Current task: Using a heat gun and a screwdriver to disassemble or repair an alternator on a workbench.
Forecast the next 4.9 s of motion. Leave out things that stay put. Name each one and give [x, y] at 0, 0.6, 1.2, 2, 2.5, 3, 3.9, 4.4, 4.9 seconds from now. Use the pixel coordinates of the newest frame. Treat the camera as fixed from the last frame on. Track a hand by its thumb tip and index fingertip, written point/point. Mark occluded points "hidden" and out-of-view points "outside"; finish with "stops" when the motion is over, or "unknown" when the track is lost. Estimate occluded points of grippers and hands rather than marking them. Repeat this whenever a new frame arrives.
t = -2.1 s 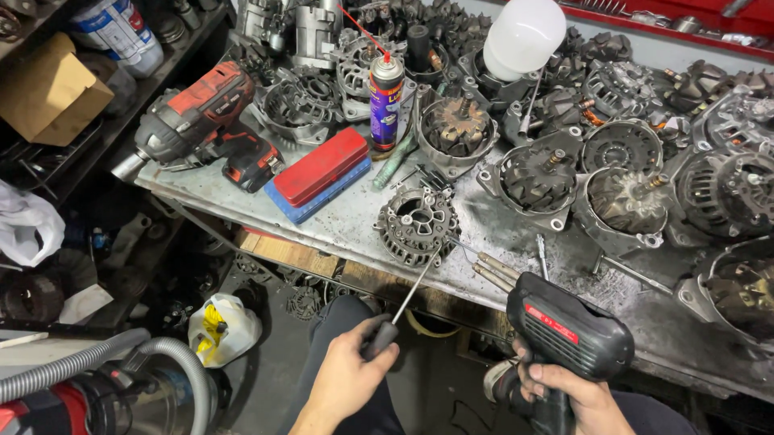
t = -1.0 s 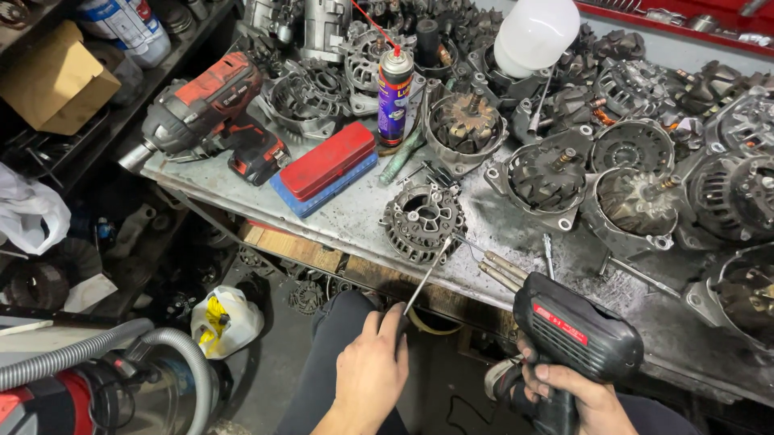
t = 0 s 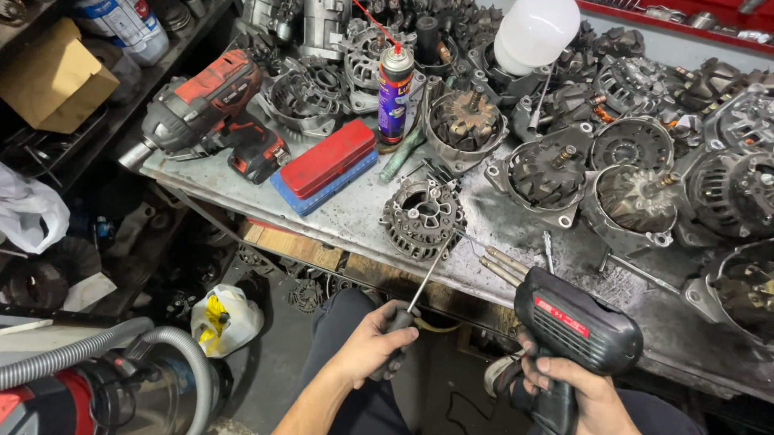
left hand: [412, 334]/[418, 317] [410, 340]/[405, 316] [403, 337]/[399, 304] [417, 337]/[411, 314] [418, 332]/[423, 317] [417, 332]/[416, 309] [403, 331]/[402, 304] [409, 332]/[407, 307] [409, 334]/[408, 309]
right hand: [543, 369]/[530, 326] [546, 375]/[532, 336] [546, 376]/[536, 323] [548, 376]/[544, 306] [547, 371]/[541, 309] [545, 370]/[539, 313] [542, 371]/[536, 316] [550, 371]/[540, 335] [552, 372]/[540, 343]

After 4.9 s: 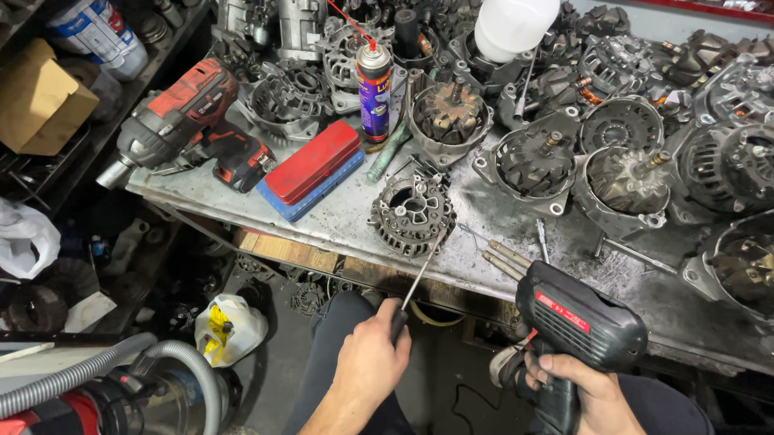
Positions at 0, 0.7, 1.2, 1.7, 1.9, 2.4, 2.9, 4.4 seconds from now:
black-handled screwdriver: [403, 308] [396, 288] [391, 295] [401, 298] [401, 297] [399, 294] [403, 303] [401, 296]
left hand: [401, 336]/[399, 311] [379, 318]/[387, 281] [384, 322]/[384, 287] [403, 323]/[410, 305] [404, 320]/[410, 305] [393, 320]/[390, 292] [401, 331]/[398, 309] [395, 325]/[392, 298]
right hand: [546, 366]/[533, 337] [550, 363]/[536, 333] [548, 362]/[530, 332] [549, 363]/[533, 331] [549, 363]/[527, 330] [547, 363]/[530, 326] stops

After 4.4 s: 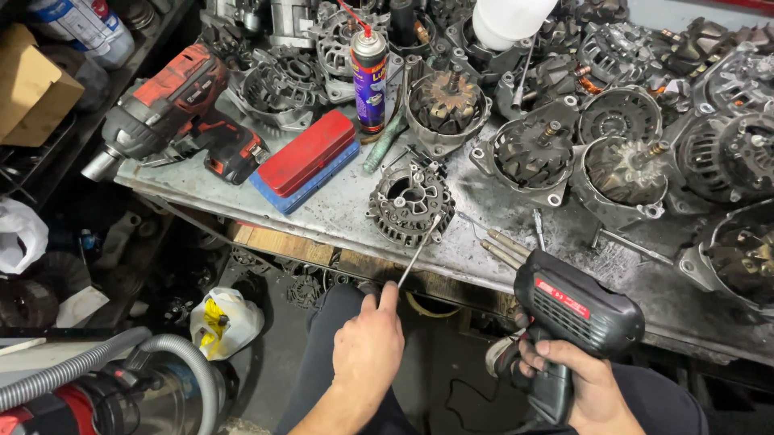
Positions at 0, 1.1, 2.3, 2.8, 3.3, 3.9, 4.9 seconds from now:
black-handled screwdriver: [397, 290] [400, 291] [400, 291] [398, 289] [395, 285] [395, 287] [370, 274]
black soldering gun: [576, 312] [570, 311] [585, 284] [585, 275] [580, 282] [582, 280] [567, 285]
left hand: [390, 319]/[387, 292] [406, 314]/[412, 298] [401, 317]/[408, 298] [394, 317]/[400, 291] [389, 312]/[385, 281] [395, 313]/[379, 284] [376, 301]/[365, 293]
right hand: [542, 350]/[521, 315] [537, 352]/[520, 319] [562, 334]/[544, 303] [568, 322]/[550, 289] [560, 334]/[549, 290] [562, 330]/[548, 287] [550, 337]/[541, 301]

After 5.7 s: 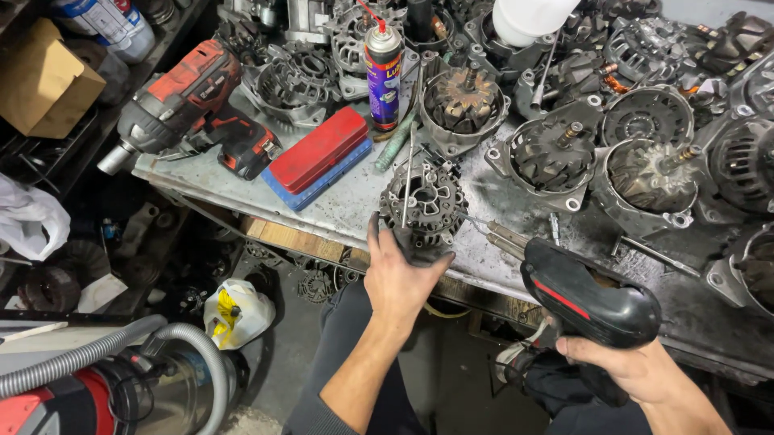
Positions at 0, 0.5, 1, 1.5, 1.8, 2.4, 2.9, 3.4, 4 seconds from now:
black-handled screwdriver: [403, 227] [410, 326] [420, 307] [435, 299] [434, 314] [426, 308] [417, 308] [407, 309] [389, 268]
left hand: [451, 258]/[397, 235] [408, 350]/[405, 342] [419, 330]/[419, 324] [431, 320]/[443, 316] [429, 334]/[441, 328] [422, 328]/[436, 322] [415, 332]/[419, 324] [409, 335]/[404, 323] [413, 295]/[394, 291]

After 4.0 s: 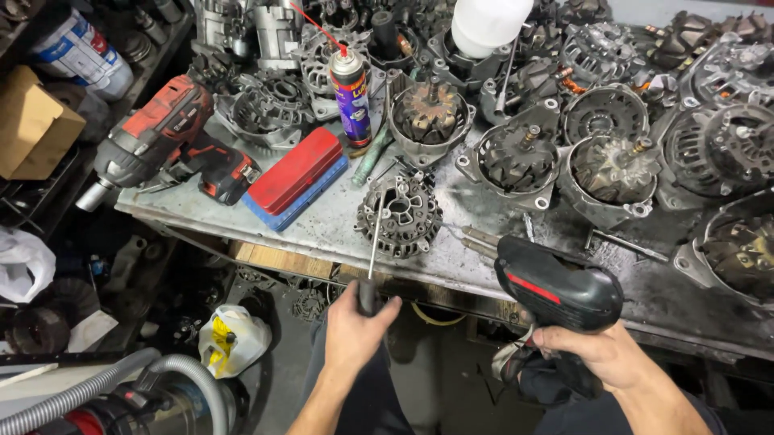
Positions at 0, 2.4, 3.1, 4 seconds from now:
black-handled screwdriver: [369, 279] [370, 321] [382, 331] [407, 350]
black soldering gun: [556, 290] [585, 347] [576, 351] [564, 354]
left hand: [394, 304]/[376, 301] [384, 348]/[383, 337] [395, 361]/[395, 350] [404, 368]/[409, 374]
right hand: [541, 341]/[530, 299] [557, 395]/[539, 368] [547, 403]/[541, 342] [539, 407]/[535, 358]

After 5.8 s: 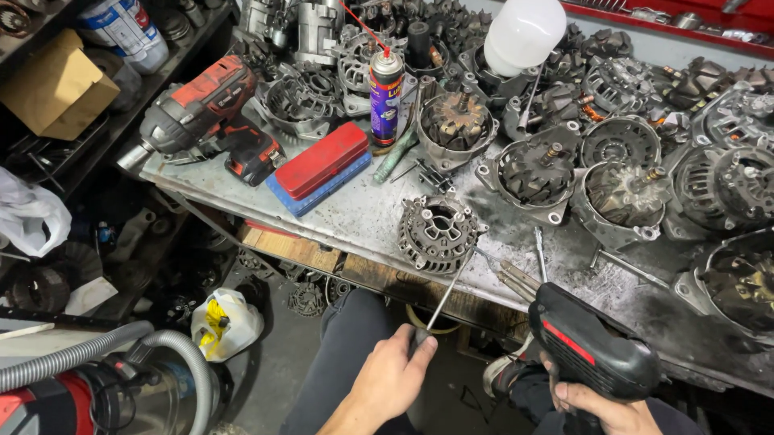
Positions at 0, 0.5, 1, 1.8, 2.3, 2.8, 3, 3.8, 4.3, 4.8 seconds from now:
black-handled screwdriver: [427, 330] [426, 324] [423, 319] [413, 313] [415, 308] [380, 259] [335, 225] [448, 165] [460, 161] [522, 176]
left hand: [428, 343]/[417, 356] [425, 334]/[422, 351] [419, 323]/[425, 342] [403, 311]/[413, 336] [407, 334]/[401, 322] [351, 295]/[329, 257] [345, 230]/[316, 191] [422, 132]/[448, 147] [452, 134]/[469, 151] [535, 166]/[539, 175]
right hand: [562, 392]/[552, 342] [565, 392]/[550, 357] [565, 391]/[555, 343] [575, 390]/[562, 329] [561, 393]/[554, 345] [563, 391]/[552, 345] [565, 392]/[554, 341] stops

